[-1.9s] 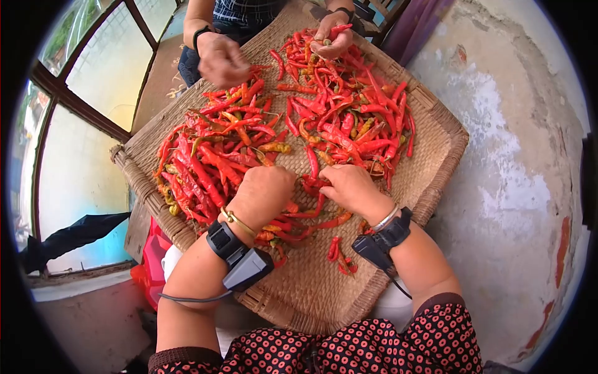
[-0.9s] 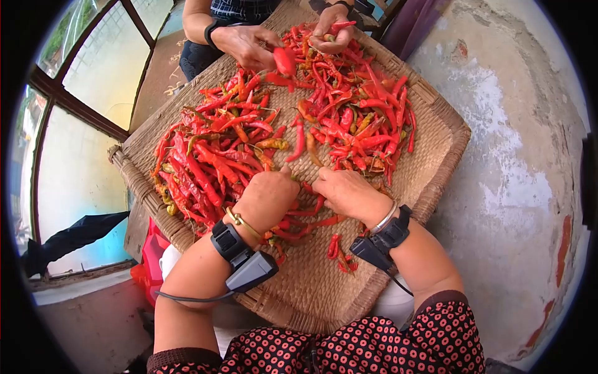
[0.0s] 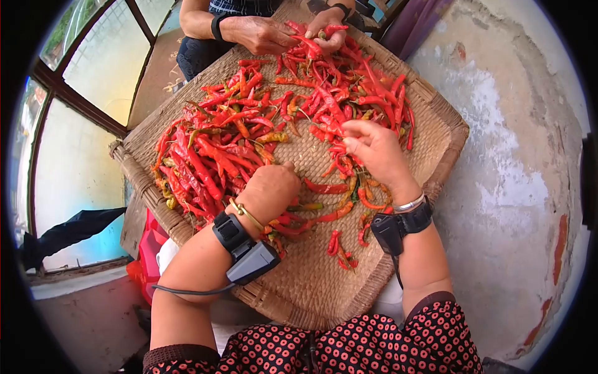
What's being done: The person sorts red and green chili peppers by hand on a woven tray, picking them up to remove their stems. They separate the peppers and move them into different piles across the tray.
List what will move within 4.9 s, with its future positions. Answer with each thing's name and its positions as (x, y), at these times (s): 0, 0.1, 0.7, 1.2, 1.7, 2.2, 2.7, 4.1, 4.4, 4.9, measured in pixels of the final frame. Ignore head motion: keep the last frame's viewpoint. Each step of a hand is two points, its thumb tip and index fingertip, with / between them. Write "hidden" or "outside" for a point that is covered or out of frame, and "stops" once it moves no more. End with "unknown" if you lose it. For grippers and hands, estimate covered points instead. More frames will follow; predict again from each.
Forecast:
orange-red chili pepper: hidden hidden (326, 174) (330, 141) stops
olive green chili pepper: hidden hidden hidden hidden (337, 125) (288, 97) stops
broad red chili pepper: (325, 187) (325, 187) (325, 187) (325, 187) (325, 187) (325, 187) (309, 178) (347, 128) (347, 121) hidden
left hand: (286, 194)/(285, 190) (286, 191)/(284, 190) (313, 176)/(310, 172) (311, 154)/(313, 147) (300, 189)/(300, 173) (254, 170)/(245, 159) (310, 161)/(306, 148) (274, 197)/(272, 198) (276, 205)/(271, 201) (303, 166)/(301, 169)
right hand: (346, 142)/(343, 127) (337, 159)/(333, 145) (326, 176)/(315, 165) (340, 139)/(335, 137) (341, 141)/(336, 136) (328, 162)/(323, 153) (317, 181)/(310, 171) (354, 149)/(357, 147) (358, 131)/(357, 130) (354, 142)/(348, 145)

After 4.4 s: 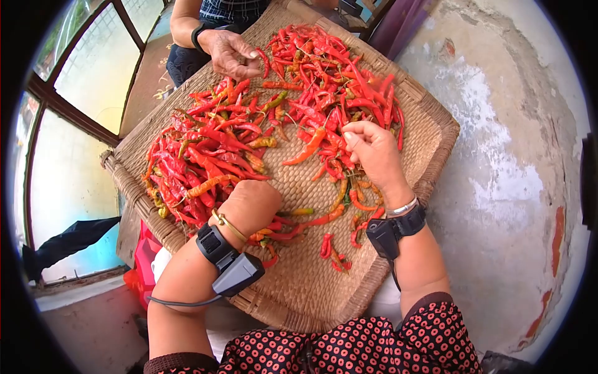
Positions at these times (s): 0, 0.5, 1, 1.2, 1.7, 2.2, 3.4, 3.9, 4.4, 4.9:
yellow-green chili pepper: (299, 212) (299, 212) (299, 212) (299, 212) (299, 212) (299, 212) (299, 212) (299, 212) (299, 212) (301, 200)
wrinkled yellow chili pepper: hidden hidden hidden hidden hidden (319, 166) (325, 113) stops
red chili pepper: hidden (313, 160) (302, 105) (302, 105) hidden hidden hidden hidden hidden hidden
red chili pepper: hidden hidden hidden hidden hidden hidden hidden (300, 205) (301, 148) (320, 173)
left hand: (267, 210)/(261, 206) (292, 172)/(289, 174) (271, 121)/(274, 109) (263, 152)/(267, 135) (261, 165)/(263, 154) (308, 178)/(309, 170) (284, 223)/(278, 213) (286, 208)/(279, 200) (305, 168)/(302, 166) (307, 191)/(301, 186)
right hand: (346, 133)/(345, 132) (342, 145)/(336, 148) (330, 153)/(327, 156) (328, 154)/(326, 158) (318, 164)/(317, 163) (311, 175)/(305, 164) (325, 218)/(326, 209) (325, 209)/(326, 205) (326, 156)/(327, 146) (318, 170)/(318, 173)

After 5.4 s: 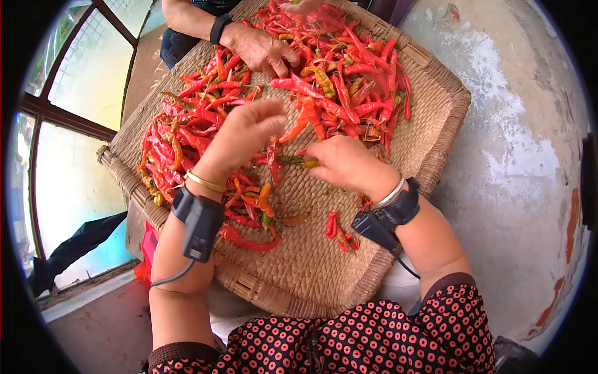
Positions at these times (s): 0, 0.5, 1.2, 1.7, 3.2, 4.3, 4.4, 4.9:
yellow-green chili pepper: (303, 162) (314, 166) (336, 85) stops
left hand: (284, 120)/(284, 104) (278, 163)/(271, 156) (271, 202)/(274, 188) (274, 196)/(272, 191) (293, 161)/(298, 153) (248, 146)/(242, 98) (251, 146)/(249, 105) (281, 141)/(288, 132)
right hand: (313, 171)/(313, 160) (326, 167)/(330, 162) (339, 173)/(347, 163) (358, 115)/(358, 115) (333, 133)/(332, 125) (317, 155)/(319, 143) (315, 153)/(318, 143) (310, 152)/(309, 128)

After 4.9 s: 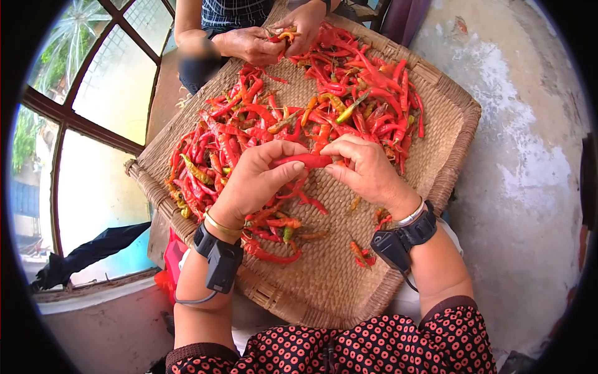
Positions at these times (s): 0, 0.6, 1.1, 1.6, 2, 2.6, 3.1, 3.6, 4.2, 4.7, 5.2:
long red chili pepper: (305, 161) (379, 85) (379, 88) (379, 88) (379, 88) (379, 88) (379, 88) (379, 88) (379, 88) (379, 88) hidden
red chili pepper: hidden hidden hidden hidden hidden (322, 200) (320, 180) hidden hidden hidden hidden
left hand: (300, 164)/(307, 156) (298, 181)/(288, 169) (302, 197)/(294, 187) (330, 194)/(327, 178) (266, 180)/(256, 155) (317, 203)/(319, 193) (321, 186)/(327, 174) (277, 155)/(270, 132) (300, 170)/(301, 164) (301, 158)/(307, 151) (308, 164)/(310, 165)
right hand: (326, 174)/(326, 151) (375, 108)/(373, 98) (332, 162)/(333, 154) (340, 161)/(330, 152) (352, 152)/(354, 134) (331, 179)/(330, 164) (334, 194)/(334, 186) (358, 123)/(352, 117) (324, 163)/(322, 156) (322, 199)/(321, 193) (341, 210)/(337, 193)

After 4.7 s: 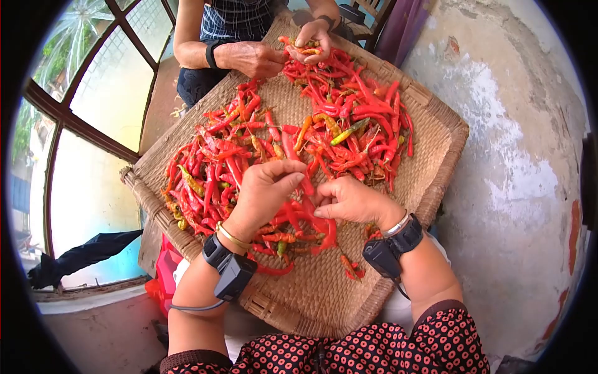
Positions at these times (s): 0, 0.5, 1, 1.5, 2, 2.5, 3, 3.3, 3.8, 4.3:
plump red chili pepper: hidden hidden hidden (306, 220) (306, 217) (321, 189) (297, 101) hidden hidden hidden
orange-red chili pepper: hidden hidden hidden hidden hidden hidden (298, 214) (321, 169) (357, 117) hidden
left hand: (297, 176)/(303, 169) (303, 182)/(305, 183) (298, 173)/(297, 155) (308, 192)/(308, 183) (280, 161)/(287, 157) (285, 164)/(288, 156) (282, 157)/(286, 148) (319, 204)/(326, 199) (306, 219)/(313, 206) (295, 217)/(297, 216)
right hand: (316, 215)/(315, 210) (333, 226)/(329, 209) (329, 232)/(325, 215) (324, 229)/(328, 221) (328, 223)/(329, 218) (346, 174)/(336, 174) (347, 146)/(344, 122) (322, 173)/(316, 179) (375, 120)/(364, 107) (323, 186)/(319, 169)

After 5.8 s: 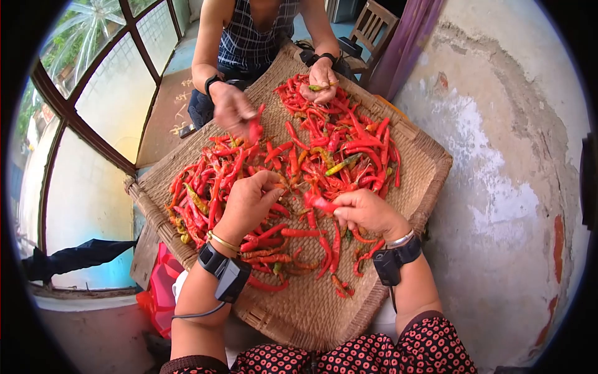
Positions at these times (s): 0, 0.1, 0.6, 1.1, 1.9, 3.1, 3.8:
bright red chili pepper: (320, 202) (332, 173) (341, 145) stops
slim red chili pepper: (301, 233) (301, 233) (301, 233) (312, 224) hidden hidden hidden
left hand: (281, 191)/(276, 183) (278, 195)/(278, 188) (286, 230)/(282, 222) (294, 227)/(291, 223) (286, 230)/(280, 220) (316, 224)/(316, 219) (294, 241)/(292, 234)
right hand: (335, 216)/(330, 217) (346, 188)/(338, 185) (337, 185)/(331, 180) (319, 231)/(312, 216) (332, 202)/(332, 195) (326, 219)/(320, 214) (334, 252)/(338, 249)

